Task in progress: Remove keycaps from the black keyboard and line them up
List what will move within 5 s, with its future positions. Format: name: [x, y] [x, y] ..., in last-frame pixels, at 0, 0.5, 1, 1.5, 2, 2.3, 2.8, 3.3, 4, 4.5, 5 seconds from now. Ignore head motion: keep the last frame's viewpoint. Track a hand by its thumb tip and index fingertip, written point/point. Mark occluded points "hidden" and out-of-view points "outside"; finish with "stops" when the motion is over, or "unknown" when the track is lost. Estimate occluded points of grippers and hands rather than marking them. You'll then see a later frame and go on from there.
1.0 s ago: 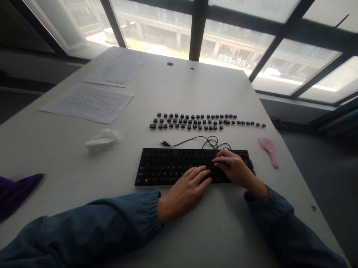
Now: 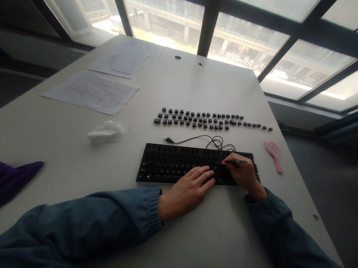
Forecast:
wire keycap puller with black handle: [234, 162] [236, 161] [236, 159] [240, 156] [240, 156] [240, 154] [240, 154] [239, 155] [238, 153] [239, 153] [245, 152]
wide black keycap: hidden hidden hidden hidden hidden hidden hidden hidden [225, 157] [226, 159] [241, 131]
left hand: [202, 188]/[215, 182] [217, 164]/[218, 162] [217, 165]/[218, 164] [218, 167]/[217, 163] [219, 165]/[218, 164] [219, 164]/[218, 164] [219, 164]/[218, 164] [220, 164]/[219, 164] [220, 163]/[219, 163] [222, 162]/[223, 162] [244, 137]/[235, 132]
right hand: [224, 162]/[224, 165] [224, 162]/[224, 165] [226, 159]/[226, 162] [230, 154]/[230, 155] [232, 153]/[230, 155] [231, 153]/[230, 155] [231, 153]/[230, 154] [231, 154]/[230, 155] [232, 154]/[229, 153] [233, 154]/[229, 153] [237, 151]/[233, 152]

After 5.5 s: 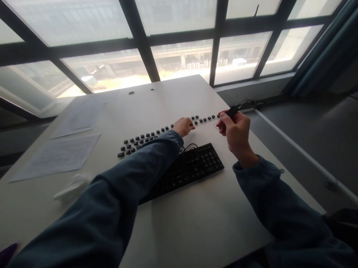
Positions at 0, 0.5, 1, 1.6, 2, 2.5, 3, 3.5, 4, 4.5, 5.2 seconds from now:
wire keycap puller with black handle: [232, 112] [236, 107] [235, 107] [231, 108] [201, 135] [191, 150] [186, 152] [190, 157] [193, 155] [194, 155] [191, 168]
left hand: [195, 128]/[193, 128] [193, 130]/[191, 129] [193, 130]/[192, 129] [191, 120]/[186, 123] [184, 174]/[185, 172] [186, 186]/[189, 178] [184, 185]/[189, 178] [186, 176]/[186, 171] [188, 165]/[190, 163] [188, 165]/[189, 160] [184, 176]/[187, 177]
right hand: [222, 112]/[220, 116] [225, 106]/[223, 111] [224, 108]/[222, 110] [220, 107]/[217, 115] [193, 139]/[194, 138] [187, 155]/[186, 157] [183, 156]/[186, 159] [186, 161]/[186, 162] [188, 159]/[188, 161] [188, 161]/[188, 163] [183, 178]/[183, 180]

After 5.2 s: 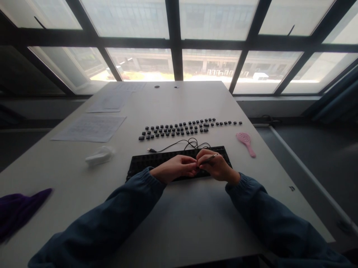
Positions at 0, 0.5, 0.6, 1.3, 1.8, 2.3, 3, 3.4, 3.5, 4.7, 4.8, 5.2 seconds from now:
wire keycap puller with black handle: [208, 159] [196, 178] [196, 175] [215, 153] [245, 124] [212, 146] [207, 147] [207, 152] [208, 151] [217, 149] stops
small black keycap: [197, 164] [189, 167] [191, 159] [206, 139] [212, 130] stops
left hand: [200, 166]/[201, 168] [198, 178]/[195, 177] [197, 165]/[196, 164] [213, 129]/[214, 129] [211, 122]/[211, 123] [201, 174]/[205, 171] [201, 173]/[203, 171] [200, 173]/[203, 171] [201, 173]/[203, 171] [208, 160]/[210, 155] stops
right hand: [199, 167]/[199, 169] [193, 180]/[191, 183] [195, 175]/[193, 179] [213, 157]/[212, 159] [235, 129]/[233, 130] [206, 151]/[207, 153] [201, 153]/[203, 155] [204, 156]/[203, 158] [204, 155]/[203, 158] [210, 152]/[209, 154] stops

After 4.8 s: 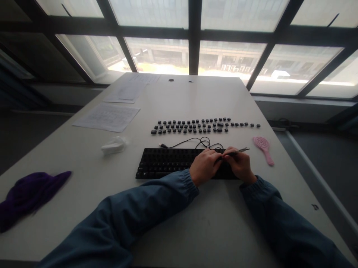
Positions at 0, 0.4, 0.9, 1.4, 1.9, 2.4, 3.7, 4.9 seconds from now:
small black keycap: hidden hidden hidden [220, 155] [219, 153] [220, 152] [213, 138] [231, 130]
left hand: [222, 162]/[223, 159] [221, 162]/[223, 159] [220, 161]/[222, 159] [219, 162]/[226, 151] [216, 158]/[221, 155] [218, 156]/[222, 153] [215, 141]/[217, 140] [234, 115]/[231, 115]
right hand: [225, 156]/[224, 158] [226, 155]/[224, 158] [225, 156]/[222, 158] [224, 153]/[223, 155] [223, 151]/[221, 152] [223, 151]/[221, 155] [226, 147]/[222, 155] [228, 147]/[224, 153]

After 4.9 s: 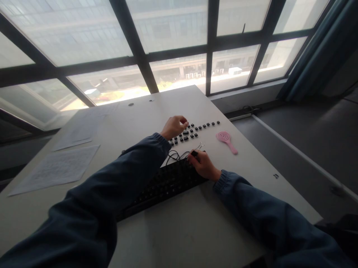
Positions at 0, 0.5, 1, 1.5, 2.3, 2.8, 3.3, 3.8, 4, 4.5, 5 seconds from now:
wire keycap puller with black handle: [194, 153] [193, 153] [189, 160] [194, 161] [196, 158] [202, 152] [226, 142] [234, 140] [235, 138] [234, 140] [216, 149]
small black keycap: hidden hidden hidden hidden [189, 164] [187, 161] [169, 134] [201, 128] [200, 132] stops
left hand: [188, 124]/[187, 124] [184, 193]/[187, 188] [186, 191]/[189, 184] [192, 172]/[191, 168] [191, 167]/[190, 164] [189, 164]/[187, 160] [174, 140]/[175, 133] [200, 131]/[201, 128] [200, 135]/[201, 132] [199, 129]/[197, 127] [164, 192]/[167, 180]
right hand: [188, 156]/[189, 162] [189, 160]/[190, 160] [187, 166]/[188, 167] [191, 165]/[191, 166] [190, 162]/[190, 164] [196, 154]/[195, 155] [220, 143]/[218, 145] [229, 139]/[227, 142] [229, 138]/[228, 141] [227, 140]/[226, 143] [210, 151]/[210, 152]

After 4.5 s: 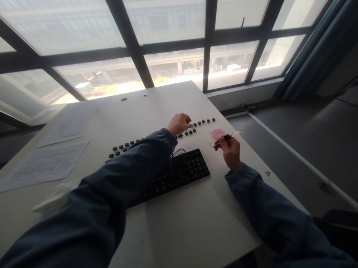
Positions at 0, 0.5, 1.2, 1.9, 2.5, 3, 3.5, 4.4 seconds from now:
black keyboard: [161, 178] [157, 181] [137, 197] [126, 199] stops
wire keycap puller with black handle: [227, 138] [209, 147] [187, 158] [170, 166] [176, 170] [177, 170] [180, 167] [185, 163]
left hand: [193, 126]/[191, 123] [154, 190]/[158, 178] [99, 211]/[100, 198] [170, 199]/[175, 193] [171, 199]/[174, 194] [174, 180]/[174, 177] [172, 180]/[173, 177] [168, 178]/[170, 171]
right hand: [220, 137]/[219, 140] [203, 149]/[203, 150] [180, 163]/[182, 163] [167, 173]/[170, 175] [172, 173]/[171, 176] [172, 173]/[172, 177] [174, 171]/[175, 174] [178, 166]/[179, 170]

